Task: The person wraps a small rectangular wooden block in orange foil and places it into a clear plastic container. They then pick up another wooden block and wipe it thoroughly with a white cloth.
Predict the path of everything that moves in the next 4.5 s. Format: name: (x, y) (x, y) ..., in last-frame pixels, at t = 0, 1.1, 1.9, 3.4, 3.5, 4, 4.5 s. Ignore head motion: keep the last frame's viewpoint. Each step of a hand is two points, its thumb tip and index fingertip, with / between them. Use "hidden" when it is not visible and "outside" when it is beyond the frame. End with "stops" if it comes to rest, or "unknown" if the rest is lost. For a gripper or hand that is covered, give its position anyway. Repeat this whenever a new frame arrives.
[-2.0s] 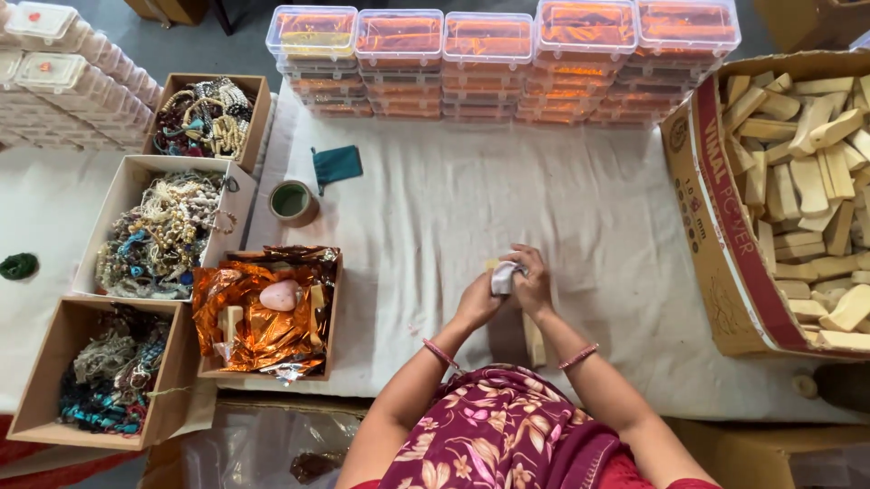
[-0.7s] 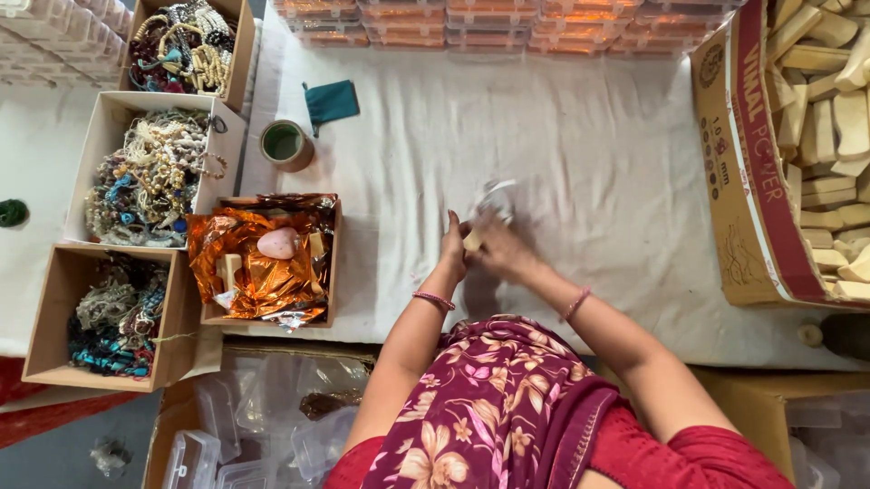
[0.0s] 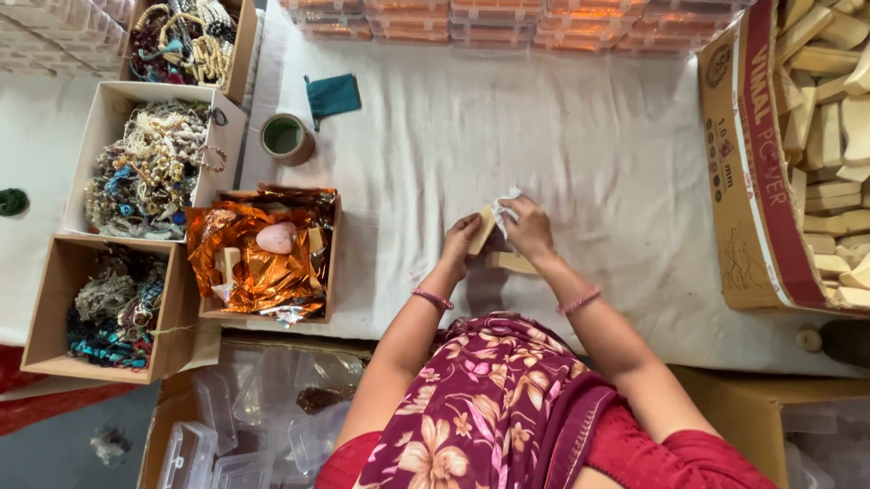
white cloth: (507, 209) (480, 220) (542, 202) (524, 191) (521, 200) (476, 232) (493, 227)
small pale wooden block: (481, 231) (481, 210) (511, 233) (515, 192) (513, 190) (501, 197) (489, 204)
small pale wooden block: (514, 262) hidden (522, 259) (478, 228) (468, 228) (479, 201) (481, 202)
left hand: (477, 216)/(482, 213) (471, 201)/(493, 204) (513, 268)/(518, 247) (478, 206)/(488, 211) (467, 206)/(477, 210) (468, 207)/(490, 204) (483, 215)/(497, 217)
right hand: (502, 220)/(499, 208) (464, 265)/(455, 233) (542, 212)/(536, 192) (512, 191)/(524, 174) (504, 213)/(518, 183) (466, 249)/(463, 219) (476, 255)/(474, 224)

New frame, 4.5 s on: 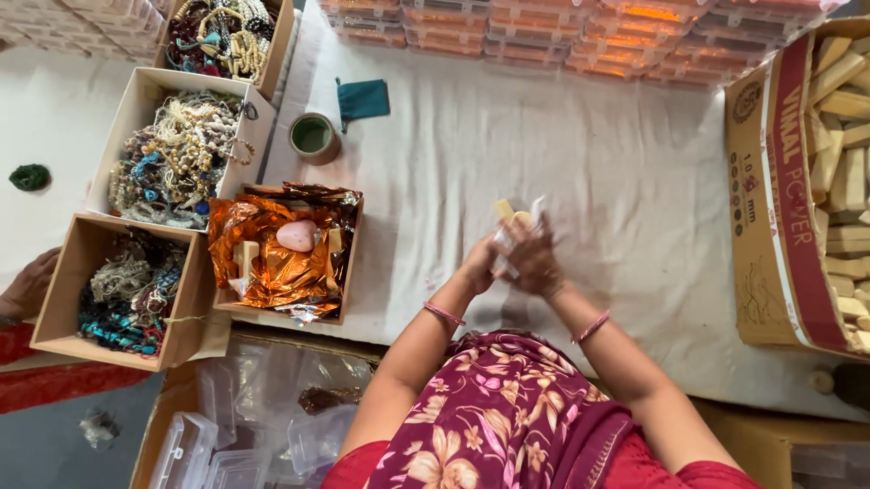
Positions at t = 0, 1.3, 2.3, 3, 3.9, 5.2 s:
white cloth: (514, 240) (523, 243) (517, 256) (557, 237) (534, 223) (498, 239)
small pale wooden block: (522, 220) hidden hidden (572, 206) stops
small pale wooden block: (503, 213) (466, 262) (466, 262) (499, 237) (513, 265) hidden
left hand: (501, 227)/(514, 230) (514, 230)/(525, 226) (507, 233)/(518, 229) (499, 247)/(499, 226) (506, 225)/(526, 234) (462, 220)/(494, 225)
right hand: (494, 267)/(495, 236) (508, 230)/(513, 205) (503, 258)/(499, 237) (549, 234)/(569, 216) (536, 218)/(535, 205) (499, 257)/(485, 228)

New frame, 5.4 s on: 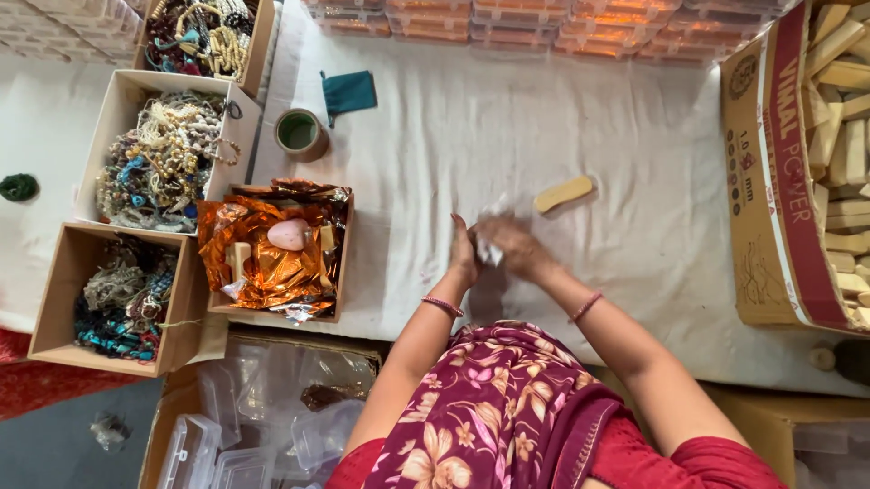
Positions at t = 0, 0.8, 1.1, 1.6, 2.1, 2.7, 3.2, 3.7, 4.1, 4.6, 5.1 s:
white cloth: (489, 236) (499, 231) (493, 234) (492, 240) (526, 216) (530, 210) (525, 244) (537, 226) (530, 215) (541, 203) (522, 233)
small pale wooden block: (563, 193) (563, 193) (563, 193) (563, 193) (563, 193) (563, 193) (563, 193) (563, 193) (563, 193) (545, 208) (503, 214)
small pale wooden block: hidden hidden hidden (501, 219) (502, 245) (495, 243) (493, 238) (512, 261) (507, 258) (498, 249) (496, 211)
left hand: (452, 215)/(493, 222) (455, 212)/(490, 218) (455, 210)/(496, 218) (454, 211)/(492, 216) (499, 228)/(510, 224) (493, 220)/(505, 220) (484, 219)/(500, 219) (520, 232)/(530, 228) (508, 230)/(517, 242) (508, 228)/(510, 234) (506, 216)/(507, 207)
right hand: (499, 246)/(479, 220) (489, 255)/(486, 235) (493, 249)/(490, 227) (491, 262)/(484, 242) (526, 229)/(527, 210) (505, 246)/(511, 228) (547, 221)/(538, 213) (537, 221)/(541, 207) (524, 222)/(530, 202) (544, 198)/(548, 179) (517, 224)/(521, 209)

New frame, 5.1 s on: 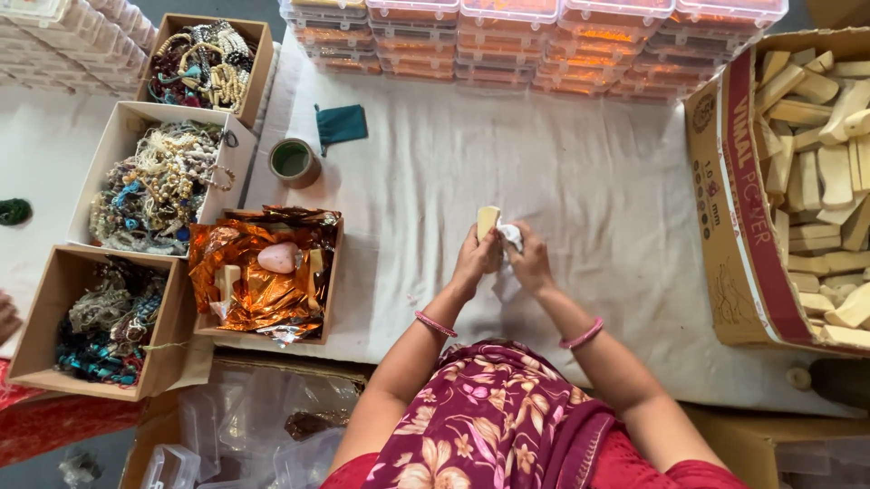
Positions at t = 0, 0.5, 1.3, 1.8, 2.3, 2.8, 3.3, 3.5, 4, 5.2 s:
white cloth: (510, 247) (547, 233) (502, 231) (486, 249) (531, 229) (498, 251) (483, 252) (489, 243) (518, 219) (514, 215)
small pale wooden block: (491, 228) (501, 265) hidden hidden (521, 228) (548, 266) stops
small pale wooden block: (484, 224) (508, 240) (486, 261) (482, 255) (477, 250) (482, 248) (486, 251) stops
left hand: (494, 230)/(495, 223) (512, 242)/(508, 228) (487, 237)/(497, 228) (492, 235)/(505, 226) (505, 239)/(513, 235) (476, 233)/(487, 233) (457, 231)/(484, 242) (464, 233)/(495, 249) stops
right hand: (505, 238)/(508, 225) (577, 197)/(565, 192) (501, 246)/(503, 228) (476, 270)/(478, 245) (516, 239)/(529, 218) (495, 263)/(494, 242) (479, 262)/(480, 231) (488, 243)/(493, 217) (521, 213)/(530, 201) (513, 229)/(512, 212)

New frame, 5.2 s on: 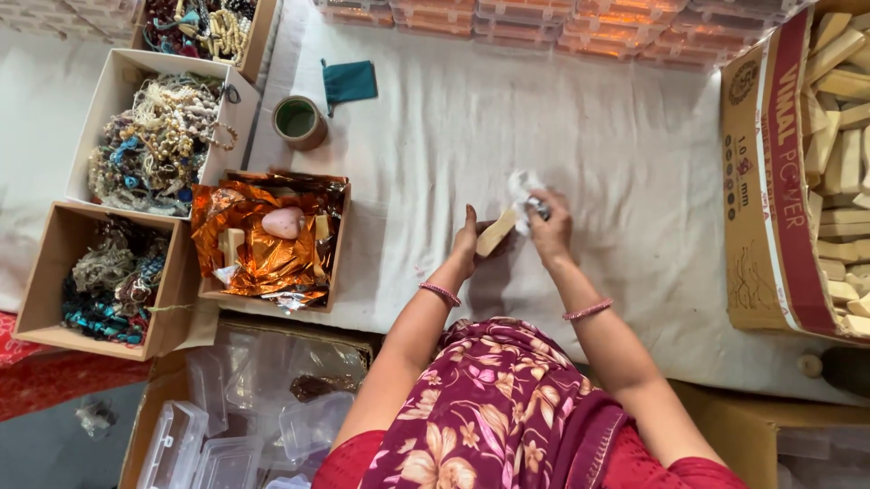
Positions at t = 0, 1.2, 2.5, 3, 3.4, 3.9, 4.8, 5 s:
white cloth: (526, 194) (511, 211) (513, 224) (529, 213) (495, 223) (485, 218) (561, 229) (546, 228)
small pale wooden block: (559, 249) (559, 249) (559, 249) (559, 249) (559, 249) (559, 249) (536, 222) (531, 216)
small pale wooden block: (496, 231) (501, 231) (499, 252) (509, 238) hidden hidden (499, 216) (517, 210)
left hand: (468, 205)/(505, 223) (495, 218)/(505, 216) (501, 222)/(510, 213) (520, 229)/(523, 217) (485, 216)/(505, 217) (479, 216)/(496, 215) (502, 218)/(489, 200) (526, 229)/(528, 220)
right hand: (524, 209)/(524, 191) (518, 225)/(512, 207) (513, 219)/(517, 195) (531, 195)/(534, 189) (492, 250)/(490, 237) (499, 244)/(491, 235) (543, 246)/(559, 217) (534, 233)/(540, 222)

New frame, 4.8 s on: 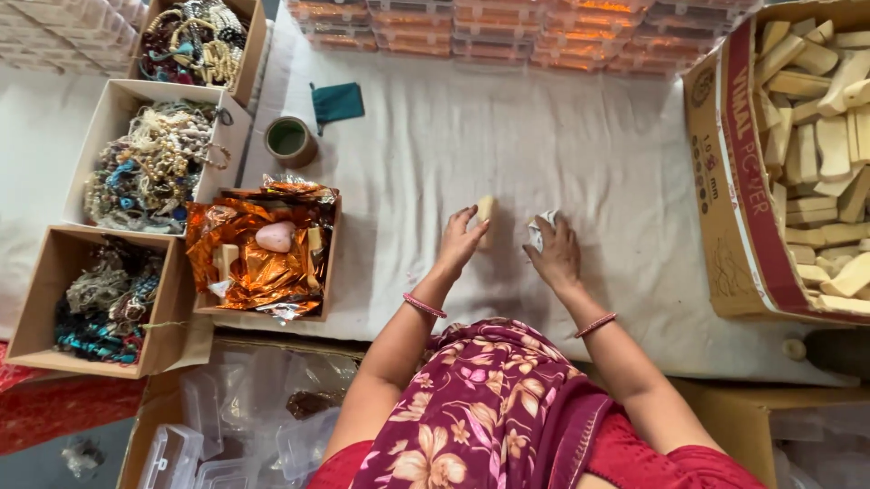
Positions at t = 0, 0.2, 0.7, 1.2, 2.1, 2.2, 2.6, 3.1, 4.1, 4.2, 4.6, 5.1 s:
white cloth: (542, 228) (528, 229) (524, 188) (509, 236) (544, 228) (518, 238) (517, 233) (560, 200) (469, 229) (486, 216) (492, 217) (483, 210)
small pale wooden block: (518, 223) (513, 218) (507, 225) (507, 215) (499, 226) (497, 228) (494, 230) (491, 228) (497, 218) (467, 238) stops
small pale wooden block: (484, 220) (501, 214) (498, 215) (460, 230) (478, 205) (485, 201) (496, 208) (492, 218) (492, 213) (463, 231) (469, 224) (468, 224)
left hand: (487, 222)/(475, 205) (510, 230)/(512, 223) (494, 218)/(504, 219) (457, 219)/(463, 220) (487, 221)/(474, 190) (485, 217)/(479, 192) (479, 220)/(491, 203) (483, 248)/(485, 212) (460, 245)/(453, 202) (467, 254)/(453, 203) (474, 254)/(453, 201) (475, 244)/(450, 200)
right hand: (526, 245)/(539, 217) (517, 234)/(523, 224) (513, 212)/(518, 193) (501, 226)/(516, 215) (534, 231)/(542, 220) (513, 239)/(520, 216) (511, 241)/(513, 224) (565, 193)/(580, 177) (467, 250)/(460, 232) (487, 231)/(478, 212) (497, 229)/(495, 206) (486, 226)/(480, 208)

